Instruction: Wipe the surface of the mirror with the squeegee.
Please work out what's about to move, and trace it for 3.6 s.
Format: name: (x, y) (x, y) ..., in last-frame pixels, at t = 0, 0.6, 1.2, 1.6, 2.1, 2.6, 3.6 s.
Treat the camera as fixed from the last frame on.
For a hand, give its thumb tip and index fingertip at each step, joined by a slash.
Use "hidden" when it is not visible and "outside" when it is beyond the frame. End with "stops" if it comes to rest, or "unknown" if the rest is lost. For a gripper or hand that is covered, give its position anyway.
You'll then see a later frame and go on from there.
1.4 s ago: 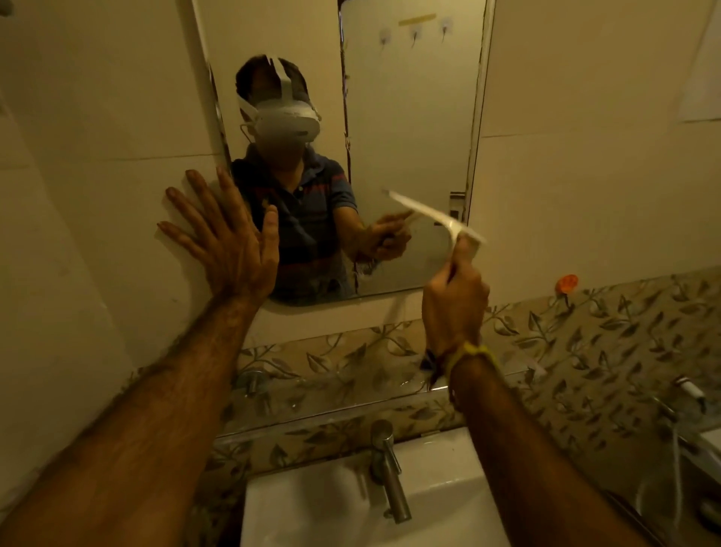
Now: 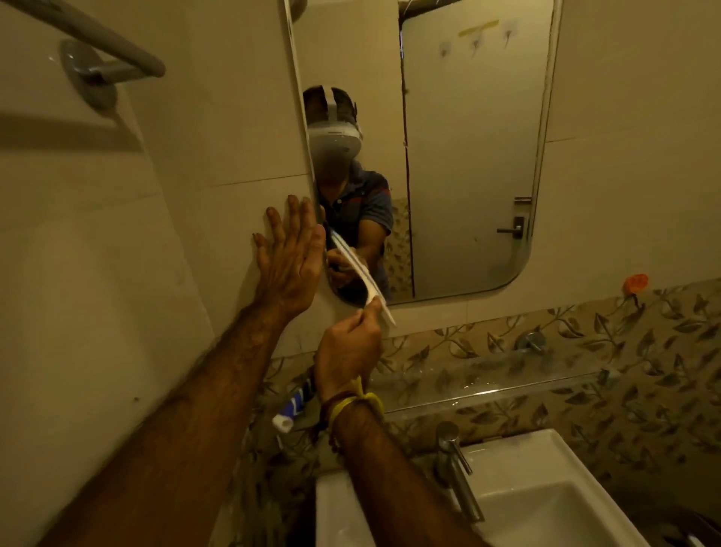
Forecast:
white squeegee with blue blade: (370, 288) (355, 221) (360, 26) (455, 234) outside (440, 275) outside
left hand: (316, 233)/(304, 201) (276, 169)/(250, 137) (307, 130)/(269, 105) (330, 149)/(279, 123) (348, 129)/(279, 105) (365, 224)/(322, 195) (650, 492)/(618, 446)
right hand: (360, 311)/(379, 292) (363, 239)/(358, 221) (378, 75)/(379, 12) (467, 288)/(471, 246) (466, 8)/outside (445, 324)/(453, 281) outside

